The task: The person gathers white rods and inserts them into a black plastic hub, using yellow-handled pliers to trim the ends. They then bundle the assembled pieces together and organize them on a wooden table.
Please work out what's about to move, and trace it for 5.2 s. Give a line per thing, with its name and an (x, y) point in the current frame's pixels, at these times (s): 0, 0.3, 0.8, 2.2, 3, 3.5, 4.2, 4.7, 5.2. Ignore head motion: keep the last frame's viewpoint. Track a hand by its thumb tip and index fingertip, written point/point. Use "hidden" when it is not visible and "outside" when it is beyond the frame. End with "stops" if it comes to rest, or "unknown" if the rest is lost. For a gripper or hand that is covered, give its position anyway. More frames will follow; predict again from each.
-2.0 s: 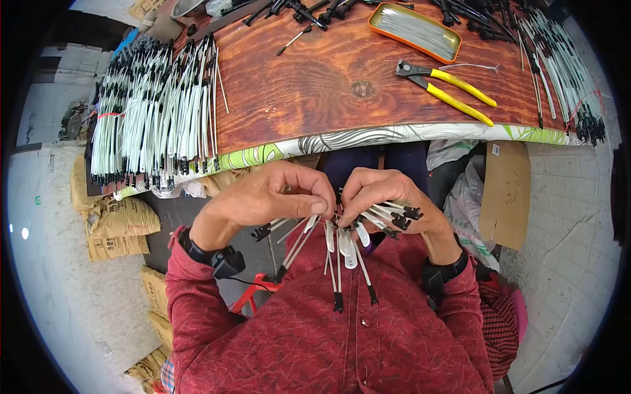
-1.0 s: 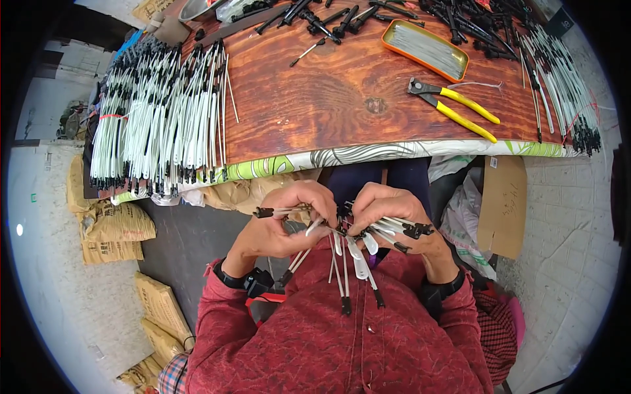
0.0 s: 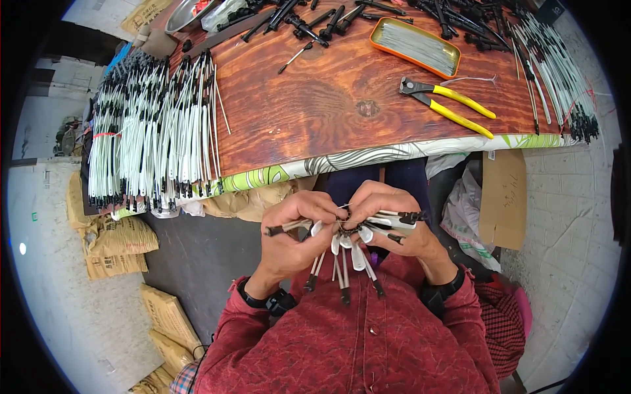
bunch of white ribs with black tips: (345, 236) (345, 241) (345, 245) (343, 224) (329, 229) (321, 233) (326, 228) (332, 221) (334, 218)
left hand: (335, 226)/(332, 218) (338, 241)/(338, 214) (347, 254)/(336, 232) (323, 237)/(322, 195) (328, 230)/(320, 196) (325, 248)/(315, 216) (333, 234)/(314, 207) (326, 225)/(309, 207) (322, 233)/(316, 215)
right hand: (358, 240)/(351, 224) (358, 247)/(350, 231) (353, 250)/(353, 233) (351, 229)/(348, 212) (369, 275)/(332, 215) (418, 274)/(325, 230) (331, 216)/(330, 216) (343, 202)/(339, 196) (349, 211)/(341, 199)

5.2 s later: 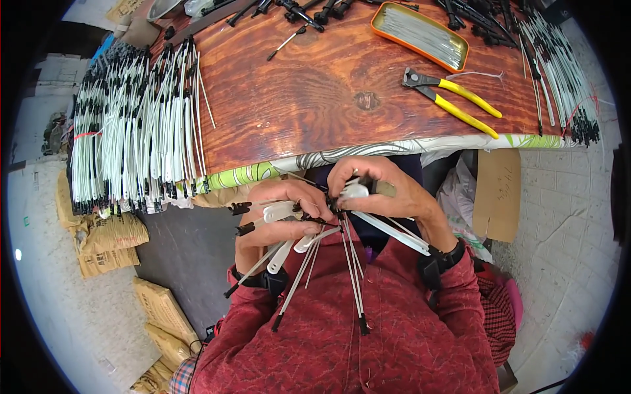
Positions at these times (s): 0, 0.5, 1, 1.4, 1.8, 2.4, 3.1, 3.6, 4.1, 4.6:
bunch of white ribs with black tips: (329, 219) (326, 215) (327, 217) (326, 217) (324, 214) (322, 216) (322, 214) (329, 229) (330, 224) (331, 240)
left hand: (317, 237)/(310, 217) (315, 221)/(312, 206) (314, 223)/(309, 206) (311, 224)/(309, 212) (310, 222)/(305, 208) (307, 226)/(300, 211) (308, 217)/(298, 202) (317, 239)/(307, 226) (316, 236)/(300, 221) (321, 260)/(301, 242)
right hand: (345, 209)/(336, 197) (333, 194)/(333, 182) (333, 194)/(335, 185) (335, 198)/(339, 190) (334, 196)/(337, 189) (332, 198)/(330, 189) (334, 201)/(333, 194) (343, 214)/(342, 205) (466, 217)/(387, 150) (351, 252)/(334, 191)

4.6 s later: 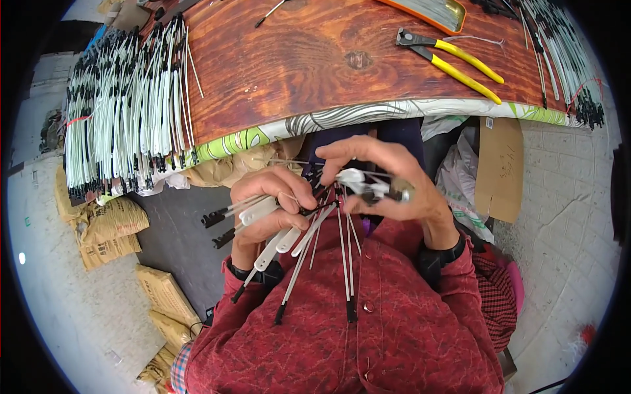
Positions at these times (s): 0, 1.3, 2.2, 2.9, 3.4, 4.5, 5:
bunch of white ribs with black tips: (320, 207) (316, 205) (331, 208) (333, 208) (334, 203) (330, 199) (333, 212)
left hand: (311, 229)/(289, 210) (328, 220)/(304, 183) (308, 224)/(320, 200) (316, 192)/(305, 197) (318, 211)/(322, 194) (322, 200)/(311, 187) (318, 214)/(309, 201)
right hand: (343, 220)/(323, 153) (327, 221)/(322, 193) (348, 215)/(342, 197) (341, 214)/(344, 190) (345, 201)/(346, 180) (329, 184)/(338, 171) (337, 215)/(340, 191)

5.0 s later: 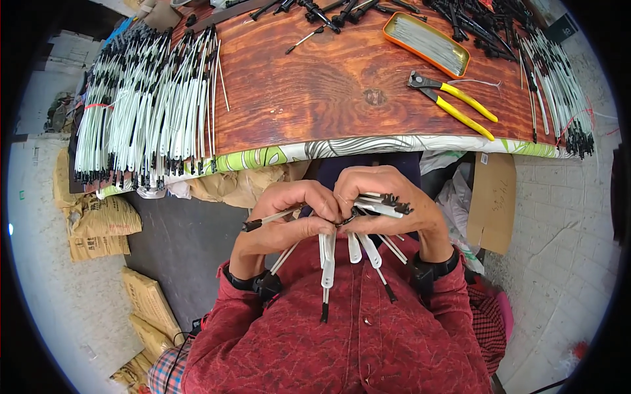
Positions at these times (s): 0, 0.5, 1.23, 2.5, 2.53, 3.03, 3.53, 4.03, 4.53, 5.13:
bunch of white ribs with black tips: (343, 229) (342, 221) (337, 216) (334, 212) (334, 212) (333, 211) (334, 206) (337, 207) (335, 215) (357, 204)
left hand: (330, 229)/(323, 217) (327, 226)/(322, 217) (327, 220)/(317, 208) (316, 207)/(318, 188) (316, 208)/(318, 189) (322, 216)/(322, 196) (323, 214)/(322, 201) (326, 207)/(323, 197) (323, 218)/(321, 209) (342, 30)/(358, 18)
right hand: (345, 232)/(350, 211) (343, 219)/(350, 204) (334, 218)/(346, 198) (336, 217)/(342, 196) (336, 217)/(341, 194) (333, 216)/(343, 191) (332, 210)/(344, 189) (333, 207)/(342, 191) (338, 215)/(340, 201) (356, 204)/(362, 194)

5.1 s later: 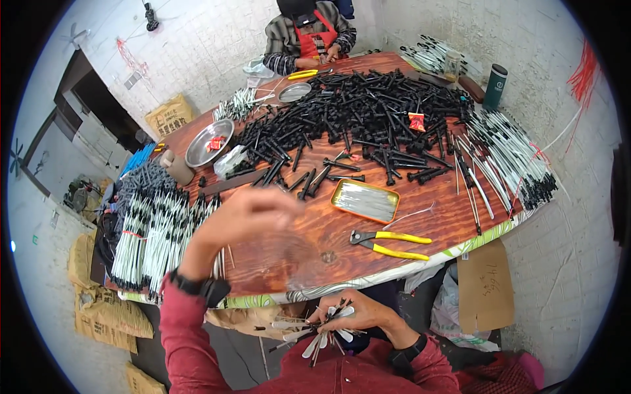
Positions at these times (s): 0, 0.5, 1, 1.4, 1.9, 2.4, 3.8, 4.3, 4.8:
bunch of white ribs with black tips: (323, 329) (340, 323) (341, 323) (337, 321) (327, 324) (316, 335) (317, 340) (316, 334) (313, 333)
black plastic hub tube: (286, 196) (286, 196) (286, 196) (286, 196) (286, 196) (291, 190) (301, 324) (311, 319) (308, 317)
small red and black piece: (352, 158) (346, 162) (316, 100) (328, 101) (328, 101) (328, 101) hidden hidden hidden
left hand: (283, 233)/(297, 214) (331, 163)/(331, 157) (307, 113)/(305, 106) (302, 169)/(304, 155) (286, 182)/(283, 169) (282, 199)/(285, 180) (295, 328)/(303, 318) (305, 330)/(315, 315) (304, 323)/(313, 309)
right hand: (323, 330)/(327, 322) (342, 322)/(346, 314) (344, 323)/(344, 316) (344, 322)/(345, 315) (334, 326)/(335, 319) (322, 335)/(325, 330) (325, 340)/(328, 332) (322, 336)/(327, 327) (319, 337)/(325, 327)

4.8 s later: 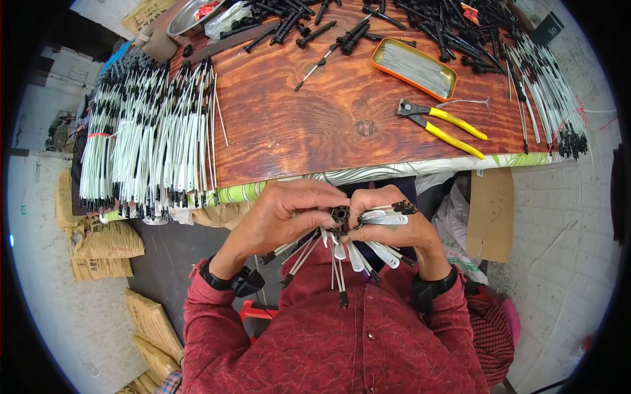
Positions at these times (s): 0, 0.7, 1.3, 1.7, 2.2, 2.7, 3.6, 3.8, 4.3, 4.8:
bunch of white ribs with black tips: (341, 236) (334, 236) (334, 237) (334, 241) (329, 250) (328, 252) (328, 245) (329, 245) (335, 245) (335, 241)
black plastic hub tube: (340, 214) (332, 211) (334, 214) (330, 223) (325, 233) (325, 236) (325, 228) (327, 229) stops
left hand: (330, 221)/(347, 201) (321, 217)/(331, 200) (322, 219)/(332, 204) (321, 230)/(332, 213) (316, 230)/(329, 218) (312, 245)/(326, 227) (319, 231)/(322, 220) (318, 233)/(320, 223) (320, 246)/(327, 229) (294, 242)/(331, 226)

